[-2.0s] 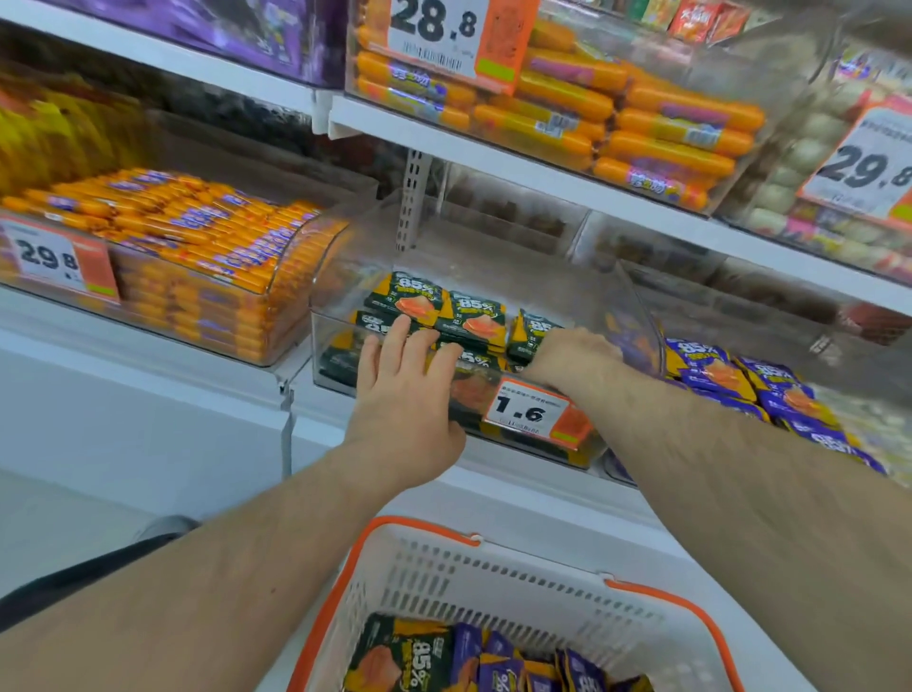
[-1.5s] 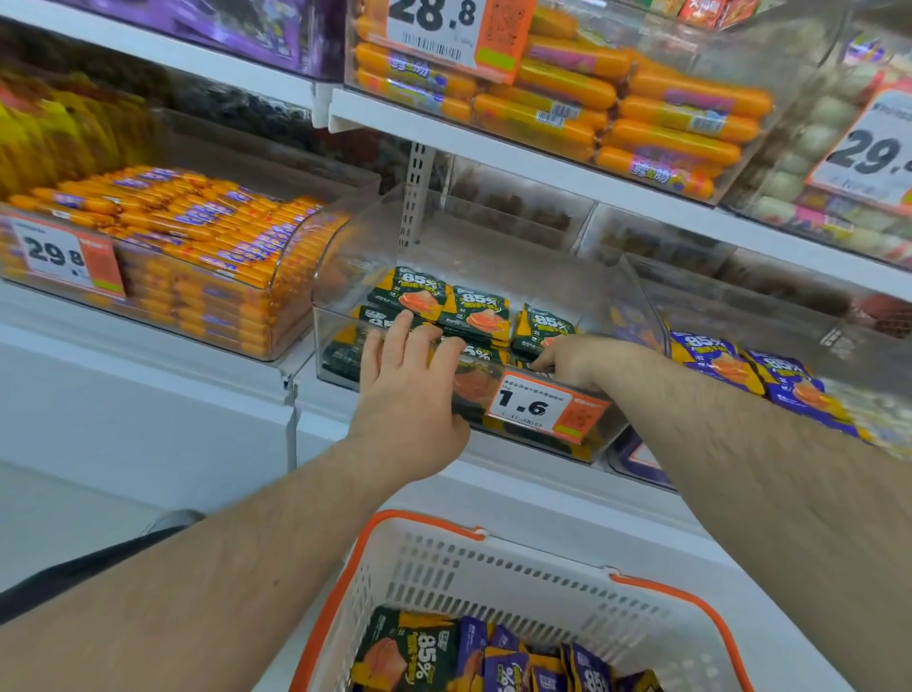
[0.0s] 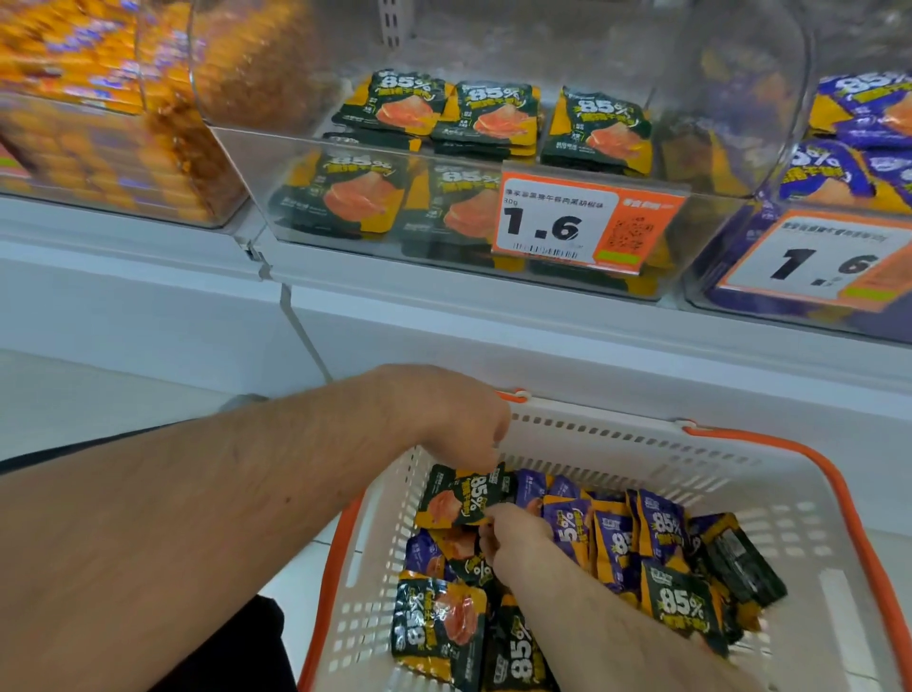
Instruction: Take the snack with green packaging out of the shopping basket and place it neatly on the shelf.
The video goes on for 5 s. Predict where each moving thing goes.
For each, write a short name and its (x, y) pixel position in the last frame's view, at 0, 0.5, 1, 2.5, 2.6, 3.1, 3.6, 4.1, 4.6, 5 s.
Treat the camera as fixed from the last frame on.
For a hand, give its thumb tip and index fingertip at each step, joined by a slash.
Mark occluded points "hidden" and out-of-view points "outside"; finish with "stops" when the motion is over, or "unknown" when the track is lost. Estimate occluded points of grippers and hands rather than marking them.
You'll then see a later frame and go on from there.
green 85% snack packet: (463, 498) (505, 502) (506, 361) (380, 93) (380, 91) (394, 93) stops
green 85% snack packet: hidden (444, 524) (444, 524) (444, 524) (444, 524) (444, 524) (444, 524) (457, 499) (485, 523) (467, 428)
left hand: (501, 453)/(497, 440) (486, 447)/(488, 413) (475, 271)/(474, 282) (360, 111)/(362, 172) (362, 106)/(361, 159) (464, 251)/(452, 234) (462, 473)/(462, 458) (463, 459)/(466, 443) (470, 458)/(469, 420) (485, 342)/(480, 336)
right hand: (487, 515)/(493, 517) (543, 460)/(532, 458) (563, 325)/(593, 274) (382, 98)/(426, 115) (387, 89)/(427, 115) (428, 48)/(469, 123) (520, 501)/(523, 513) (486, 504)/(482, 512) (527, 468)/(523, 488) (530, 339)/(527, 341)

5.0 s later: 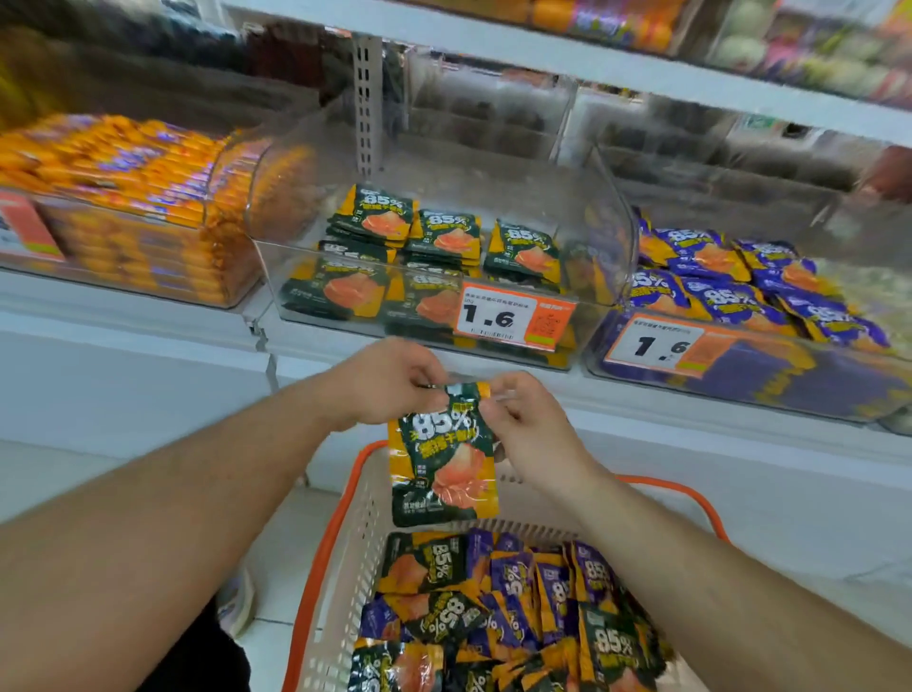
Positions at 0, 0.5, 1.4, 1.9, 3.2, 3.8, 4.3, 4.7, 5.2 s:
green 85% snack packet: (443, 455) (462, 263) (436, 228) (434, 228) (447, 230) stops
green 85% snack packet: (396, 668) hidden hidden hidden (409, 659) (447, 467) (440, 367) (465, 215) (520, 253)
left hand: (449, 400)/(446, 395) (382, 218)/(393, 221) (377, 232)/(381, 256) (384, 232)/(390, 243) (450, 488)/(452, 478) (414, 437)/(392, 423) (433, 297)/(412, 327) (364, 170)/(395, 200) (397, 246)/(399, 279)
right hand: (482, 397)/(480, 399) (523, 275)/(507, 248) (422, 235)/(456, 217) (420, 239)/(444, 210) (458, 632)/(448, 633) (499, 456)/(507, 455) (417, 429)/(453, 354) (445, 274)/(465, 218) (491, 217)/(513, 227)

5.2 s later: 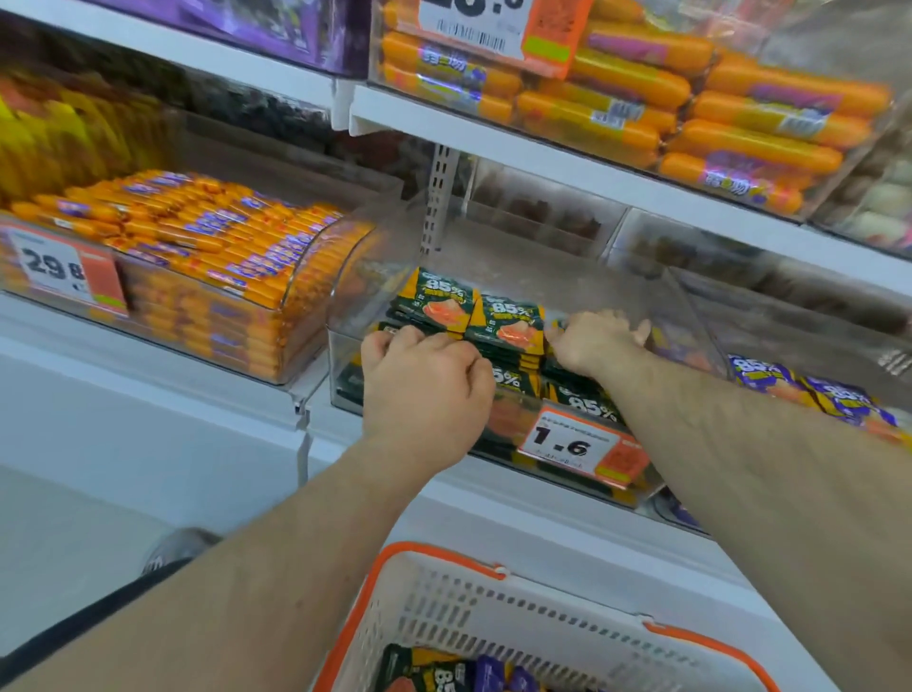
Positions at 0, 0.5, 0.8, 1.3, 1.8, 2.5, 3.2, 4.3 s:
green 85% snack packet: outside outside outside outside outside (561, 673) (581, 491) (405, 330)
left hand: (477, 354)/(467, 383) (477, 355)/(462, 398) (565, 466)/(552, 478) (462, 634)/(449, 626) (486, 626)/(487, 612) (537, 594)/(528, 566) (507, 390)/(518, 415) (410, 389)/(402, 339)
right hand: (557, 320)/(574, 330) (568, 355)/(564, 372) (591, 321)/(572, 310) outside outside (559, 577)/(549, 540) (589, 477)/(617, 487) (417, 356)/(418, 341)

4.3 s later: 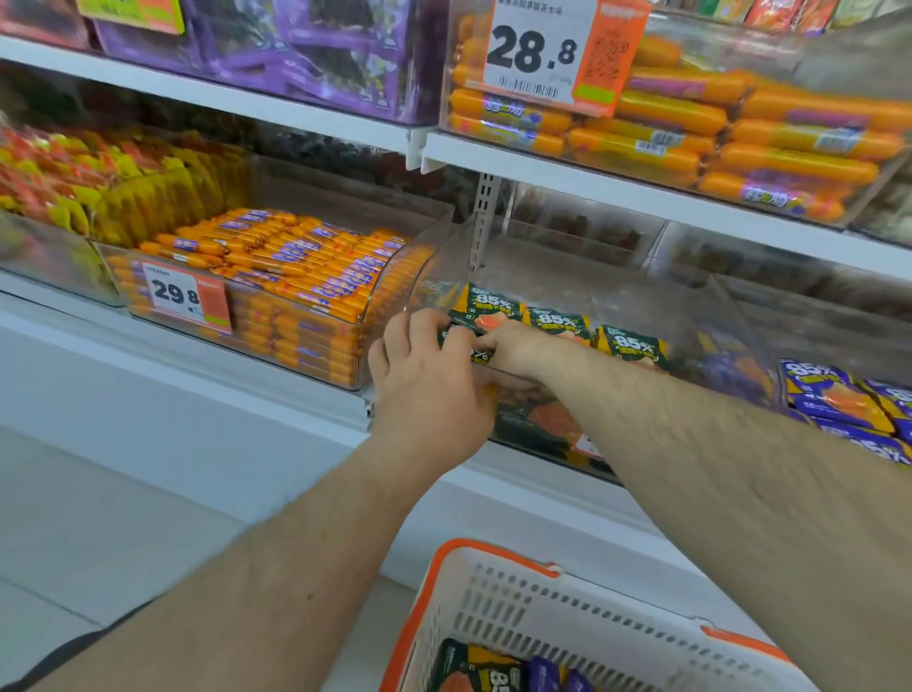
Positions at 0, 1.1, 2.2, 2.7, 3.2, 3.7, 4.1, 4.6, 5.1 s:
green 85% snack packet: (465, 340) (457, 361) stops
green 85% snack packet: (477, 672) (482, 685) (554, 605) (619, 390) (547, 382) (543, 390) (561, 402) stops
left hand: (474, 390)/(464, 347) (528, 582)/(529, 577) (564, 555)/(567, 538) (497, 333)/(511, 332) (494, 381)/(506, 352) (494, 384)/(509, 357) (540, 485)/(560, 509) (493, 638)/(503, 638) (498, 615)/(506, 619)
right hand: (473, 363)/(473, 350) (506, 684)/outside (606, 596)/(601, 588) (637, 389)/(673, 337) (558, 386)/(559, 331) (545, 407)/(562, 351) (601, 318)/(588, 317) outside outside

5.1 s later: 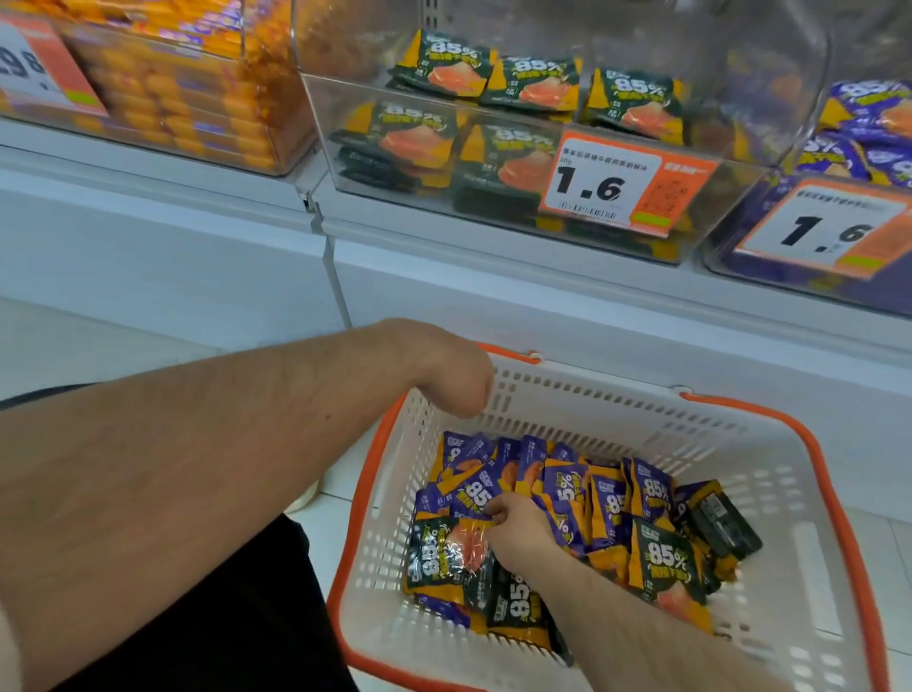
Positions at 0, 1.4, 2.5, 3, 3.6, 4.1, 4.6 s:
green 85% snack packet: (450, 556) (528, 314) (616, 138) stops
green 85% snack packet: (597, 620) (597, 620) (597, 620) (597, 620) (597, 620) (597, 620) (590, 571)
left hand: (468, 393)/(480, 399) (557, 277)/(563, 227) (521, 186)/(519, 103) (520, 187)/(523, 102) (558, 249)/(581, 193) (531, 431)/(529, 427) (538, 422)/(532, 413)
right hand: (498, 531)/(486, 508) (477, 377)/(538, 300) (581, 153)/(630, 97) unknown

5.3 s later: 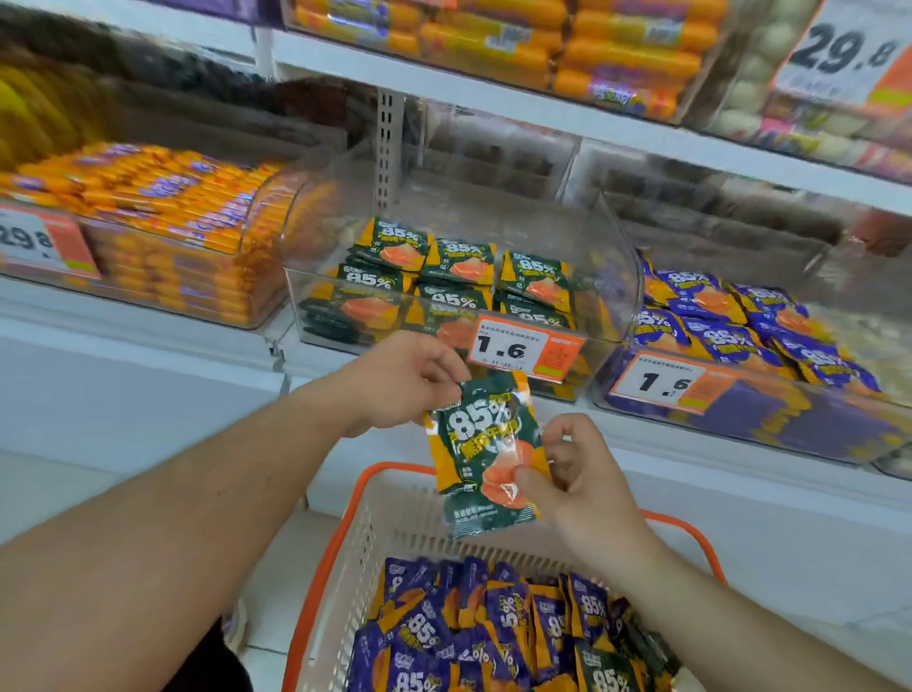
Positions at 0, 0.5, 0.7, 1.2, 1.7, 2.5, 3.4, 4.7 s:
green 85% snack packet: (486, 452) (484, 255) (431, 226) (383, 242) (381, 236) (389, 243) stops
green 85% snack packet: outside outside outside outside outside outside (491, 570) (448, 243)
left hand: (457, 392)/(465, 386) (408, 284)/(403, 299) (421, 288)/(402, 315) (421, 289)/(404, 316) (423, 288)/(415, 314) (463, 533)/(459, 531) (480, 533)/(472, 513) (444, 293)/(421, 310)
right hand: (514, 466)/(535, 448) (524, 269)/(510, 249) (464, 230)/(454, 223) (372, 249)/(403, 260) (380, 237)/(410, 251) (515, 651)/(522, 661) (514, 527)/(520, 527) (456, 253)/(472, 260)

